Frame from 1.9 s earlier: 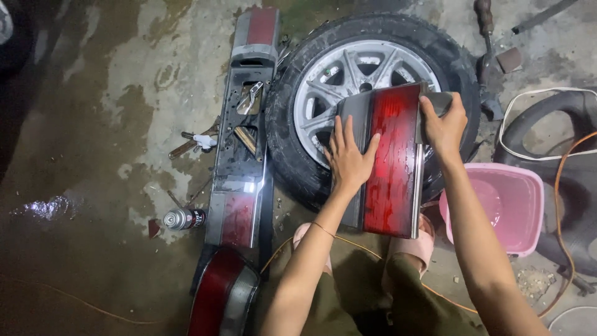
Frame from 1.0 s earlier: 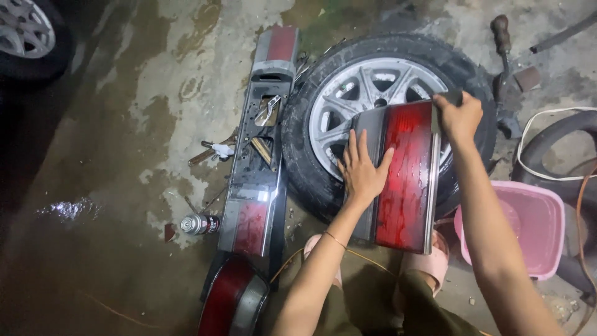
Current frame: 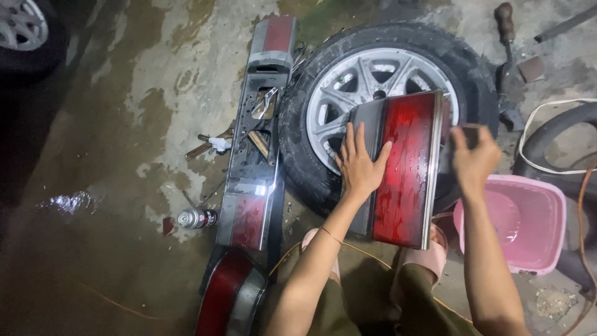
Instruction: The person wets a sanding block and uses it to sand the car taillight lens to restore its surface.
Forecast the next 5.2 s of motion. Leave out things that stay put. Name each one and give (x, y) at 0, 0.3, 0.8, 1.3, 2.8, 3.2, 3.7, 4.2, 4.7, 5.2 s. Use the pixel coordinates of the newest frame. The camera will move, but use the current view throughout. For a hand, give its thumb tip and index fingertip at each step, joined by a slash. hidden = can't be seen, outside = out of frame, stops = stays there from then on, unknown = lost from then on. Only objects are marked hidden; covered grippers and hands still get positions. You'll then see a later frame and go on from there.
dark gray sanding block: (468, 136) (461, 104) (456, 118) (452, 151) (449, 205) (446, 230) (454, 154) (452, 150) (451, 157) (444, 203)
right hand: (454, 130)/(464, 129) (448, 104)/(461, 103) (442, 114)/(452, 120) (430, 148)/(443, 153) (430, 196)/(439, 200) (426, 220)/(434, 223) (440, 146)/(454, 154) (440, 142)/(452, 148) (439, 150)/(451, 153) (429, 195)/(437, 200)

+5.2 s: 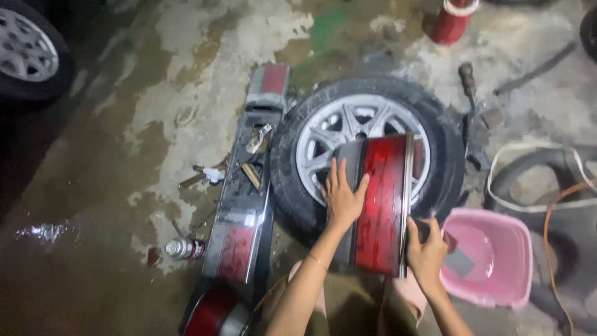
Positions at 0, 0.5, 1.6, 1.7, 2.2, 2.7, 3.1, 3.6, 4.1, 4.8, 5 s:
dark gray sanding block: (422, 230) (417, 146) (408, 144) (409, 154) (415, 142) (417, 134) (425, 150) (490, 230) (478, 205) (426, 145) (423, 143)
right hand: (408, 222)/(416, 227) (406, 140)/(417, 146) (411, 132)/(423, 127) (413, 140)/(425, 135) (407, 133)/(416, 127) (415, 128)/(420, 124) (409, 149)/(419, 143) (476, 231)/(504, 228) (472, 212)/(483, 202) (414, 142)/(427, 146) (410, 142)/(424, 145)

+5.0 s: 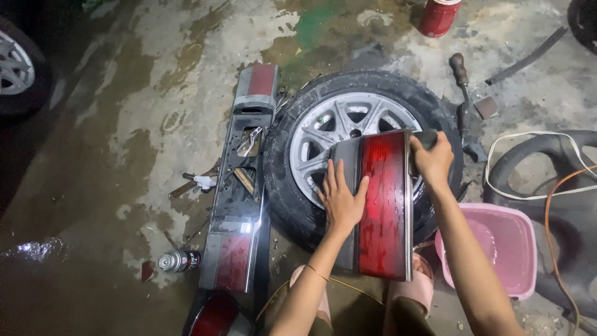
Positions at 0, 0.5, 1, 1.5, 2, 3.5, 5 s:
dark gray sanding block: (424, 140) (423, 129) (428, 162) (427, 157) (421, 126) (413, 170) (404, 142)
right hand: (410, 139)/(426, 142) (420, 125)/(438, 120) (414, 157)/(427, 159) (411, 153)/(423, 155) (407, 124)/(417, 125) (389, 172)/(421, 147) (396, 131)/(413, 115)

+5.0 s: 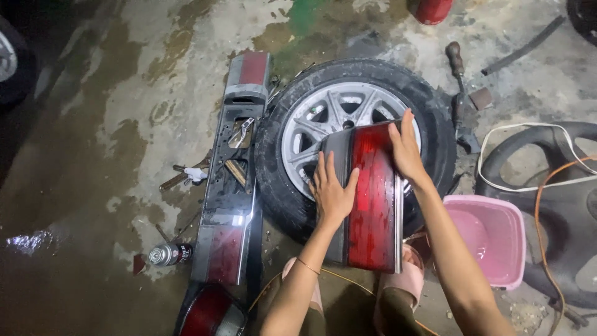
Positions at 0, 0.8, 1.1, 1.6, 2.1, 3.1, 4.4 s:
dark gray sanding block: (398, 135) (402, 160) (404, 255) (403, 231) (398, 131) (399, 221) (368, 151)
right hand: (390, 124)/(408, 108) (400, 168)/(412, 138) (391, 284)/(406, 236) (393, 251)/(408, 212) (396, 124)/(397, 103) (377, 233)/(404, 195) (359, 166)/(363, 128)

